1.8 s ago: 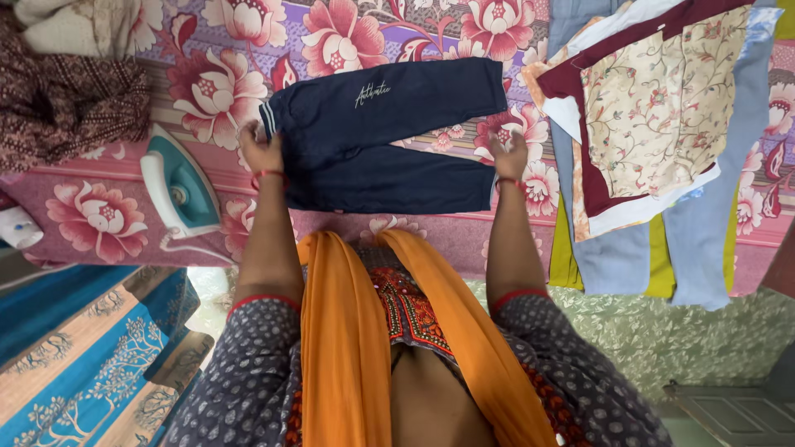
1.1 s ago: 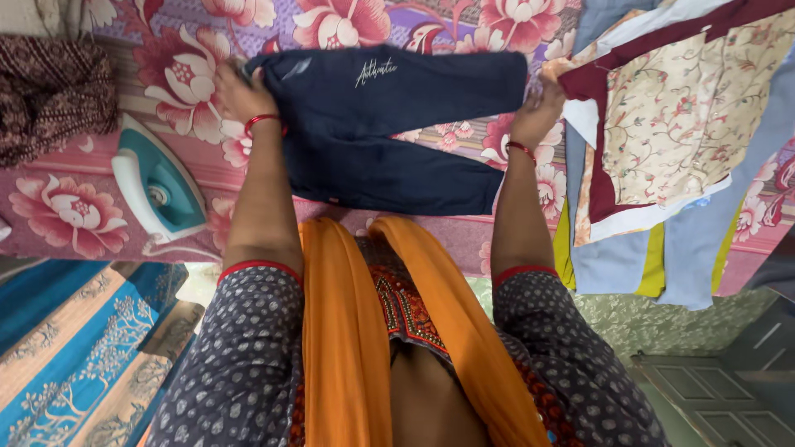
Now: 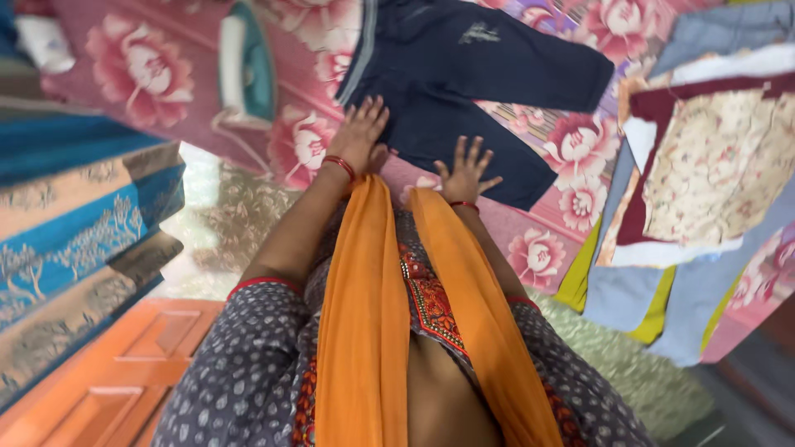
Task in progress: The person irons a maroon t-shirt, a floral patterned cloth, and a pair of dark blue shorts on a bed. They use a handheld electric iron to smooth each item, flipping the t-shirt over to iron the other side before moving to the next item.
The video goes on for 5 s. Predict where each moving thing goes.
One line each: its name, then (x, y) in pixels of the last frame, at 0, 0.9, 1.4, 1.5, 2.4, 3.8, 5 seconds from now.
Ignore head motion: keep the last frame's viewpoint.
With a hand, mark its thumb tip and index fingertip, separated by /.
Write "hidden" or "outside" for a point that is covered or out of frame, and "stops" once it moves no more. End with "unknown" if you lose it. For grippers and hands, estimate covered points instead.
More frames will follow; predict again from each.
teal and white electric iron: (246, 68) (356, 115) (444, 162) (436, 158) (383, 130) (517, 174) (536, 206)
left hand: (382, 151)/(385, 110) (375, 134)/(375, 127) (376, 101)/(355, 84) (371, 98)/(355, 90) (354, 103)/(337, 90) (418, 178)/(428, 126) (423, 182)/(437, 128)
right hand: (434, 162)/(462, 138) (368, 149)/(375, 119) (452, 182)/(460, 170) (441, 172)/(451, 155) (398, 158)/(403, 139) (521, 189)/(533, 179) (539, 213)/(540, 217)

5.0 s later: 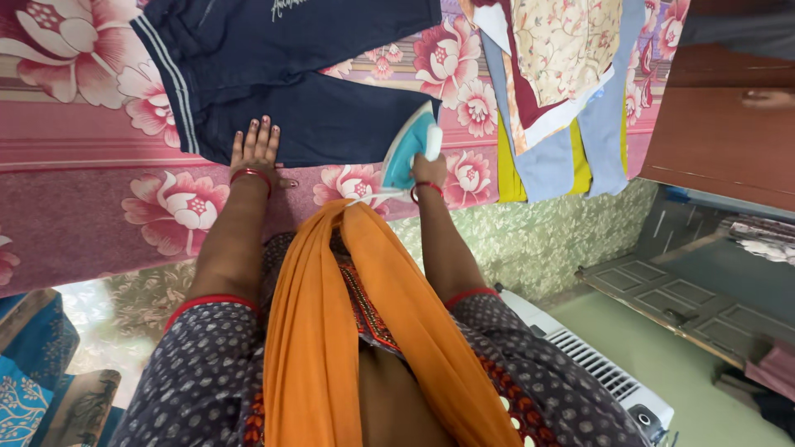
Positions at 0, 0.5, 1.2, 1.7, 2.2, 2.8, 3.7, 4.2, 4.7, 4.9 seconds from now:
dark blue shorts: (298, 75) (298, 75) (298, 75) (298, 75) (298, 75) (298, 75) (298, 75) (262, 59) (244, 97) (231, 124)
teal and white electric iron: (414, 149) (425, 123) (443, 114) (370, 157) (356, 139) (300, 144) (402, 125) (407, 140) (340, 149) (316, 148)
left hand: (297, 185)/(277, 126) (299, 186)/(279, 125) (298, 190)/(278, 130) (290, 189)/(266, 127) (268, 170)/(260, 129) (279, 161)/(256, 135) (328, 195)/(306, 151) (152, 142)/(145, 155) (123, 180)/(124, 178) (110, 225)/(111, 221)
right hand: (420, 154)/(425, 156) (428, 112)/(436, 130) (452, 95)/(454, 114) (369, 160)/(389, 160) (351, 149)/(370, 136) (301, 155)/(316, 132) (398, 122)/(418, 121) (405, 148)/(412, 143) (343, 167)/(360, 152) (320, 167)/(336, 145)

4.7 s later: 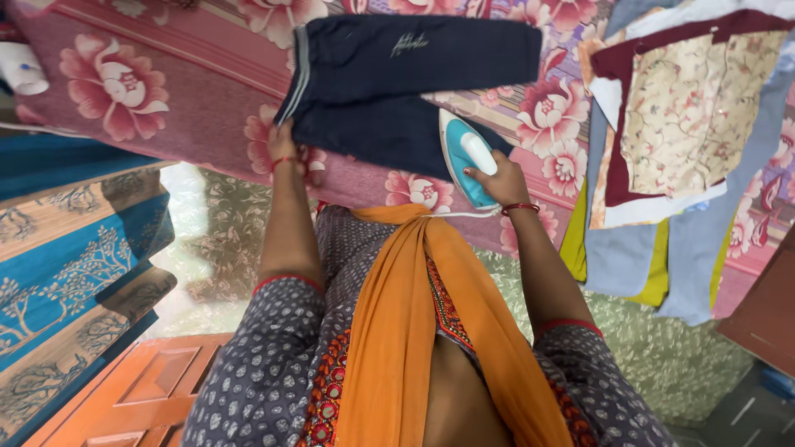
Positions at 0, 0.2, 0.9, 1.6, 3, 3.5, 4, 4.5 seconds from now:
dark blue shorts: (397, 94) (376, 112) (385, 138) stops
teal and white electric iron: (468, 156) (451, 147) (348, 74) (398, 98) (497, 83) (508, 108) (523, 95) (476, 103)
left hand: (289, 119)/(288, 118) (262, 148)/(262, 147) (280, 65)/(264, 60) (326, 63)/(323, 65) (419, 134)/(419, 90) (425, 132)/(424, 87) (423, 133)/(421, 89) (405, 117)/(410, 84)
right hand: (466, 171)/(482, 166) (448, 162)/(467, 151) (351, 86)/(370, 66) (402, 113)/(420, 92) (498, 81)/(516, 93) (502, 112)/(522, 127) (522, 89)/(541, 99) (473, 112)/(497, 101)

